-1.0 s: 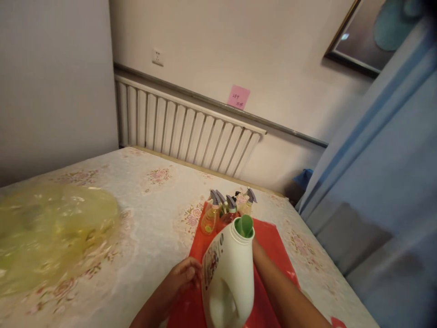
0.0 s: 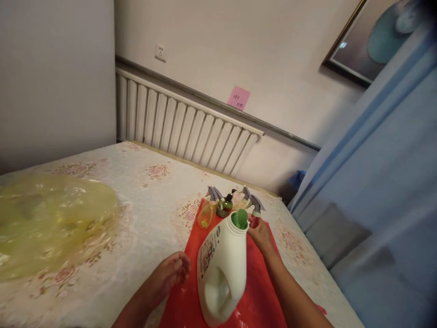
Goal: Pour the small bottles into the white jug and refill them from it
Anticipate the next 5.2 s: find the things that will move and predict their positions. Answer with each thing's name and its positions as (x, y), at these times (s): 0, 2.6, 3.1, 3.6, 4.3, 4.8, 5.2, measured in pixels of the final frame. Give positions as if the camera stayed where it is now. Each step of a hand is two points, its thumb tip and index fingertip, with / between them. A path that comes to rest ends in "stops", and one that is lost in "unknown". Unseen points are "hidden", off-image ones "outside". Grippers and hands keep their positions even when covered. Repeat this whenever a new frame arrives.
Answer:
pink translucent bottle: (254, 223) (190, 259) (185, 239) (182, 243) (188, 250) stops
grey spray head with tube: (256, 204) (264, 251) hidden hidden hidden hidden hidden
left hand: (185, 263)/(189, 266) (166, 272)/(193, 244) (176, 254)/(187, 236) (179, 260)/(186, 237) (188, 263)/(193, 243) (189, 262)/(192, 247) (190, 264)/(191, 248)
right hand: (246, 226)/(252, 222) (257, 259)/(257, 263) unknown

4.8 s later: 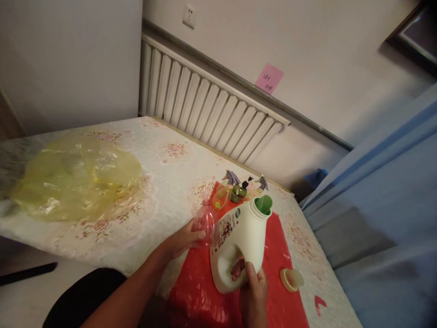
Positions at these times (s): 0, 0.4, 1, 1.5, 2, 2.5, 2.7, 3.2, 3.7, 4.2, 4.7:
white detergent jug: (240, 245) (241, 244) (247, 252) (281, 277) (298, 294) (294, 306) (293, 308) (294, 310) (295, 313) (293, 310) (292, 307)
pink translucent bottle: (206, 224) (206, 225) (207, 227) (209, 230) (218, 239) (219, 242) (219, 245) (222, 251) (221, 256) stops
left hand: (207, 234)/(208, 221) (207, 235)/(208, 222) (208, 239)/(209, 220) (209, 241)/(211, 219) (220, 258)/(219, 227) (217, 262)/(218, 227) (216, 264)/(220, 228) (218, 268)/(220, 233) (216, 274)/(221, 240) stops
right hand: (247, 263)/(240, 275) (251, 259)/(243, 272) (265, 264)/(257, 282) (311, 286)/(304, 314) (332, 297)/outside (320, 308)/outside (319, 309)/outside (319, 314)/outside (316, 315)/outside (311, 312)/outside (307, 307)/(318, 323)

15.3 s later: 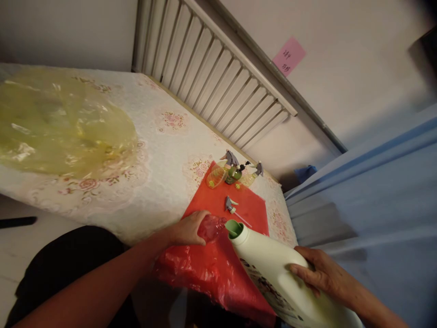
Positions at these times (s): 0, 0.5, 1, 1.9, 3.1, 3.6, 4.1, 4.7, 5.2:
white detergent jug: (282, 274) (282, 274) (282, 274) (267, 274) (267, 242) (250, 224) (241, 222) (244, 220) (244, 220)
pink translucent bottle: (210, 228) (210, 228) (210, 228) (210, 227) (204, 221) (190, 230) (207, 262) (248, 286) (261, 300)
left hand: (204, 243)/(212, 215) (204, 243)/(212, 215) (204, 243)/(213, 215) (203, 243)/(211, 212) (204, 236)/(205, 206) (192, 246)/(192, 211) (205, 286)/(210, 240) (246, 311)/(243, 260) outside/(256, 273)
right hand: (287, 265)/(293, 276) (286, 265)/(292, 275) (287, 266)/(295, 276) (280, 267)/(285, 279) (301, 246)/(291, 266) (280, 234)/(269, 243) (271, 237)/(256, 244) (257, 297)/(260, 276) (269, 300)/(271, 291)

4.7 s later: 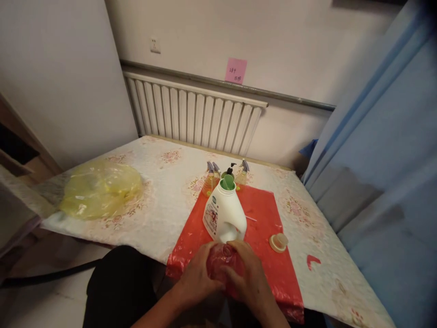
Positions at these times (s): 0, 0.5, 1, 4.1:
pink translucent bottle: (223, 262) (235, 271) (244, 268) (268, 184)
grey spray head with tube: (251, 219) (251, 219) (251, 219) (294, 162)
left hand: (224, 283)/(221, 243) (234, 295)/(234, 252) (233, 288)/(235, 245) (210, 203)/(217, 206)
right hand: (226, 267)/(224, 249) (236, 267)/(234, 259) (253, 255)/(254, 254) (289, 159)/(289, 159)

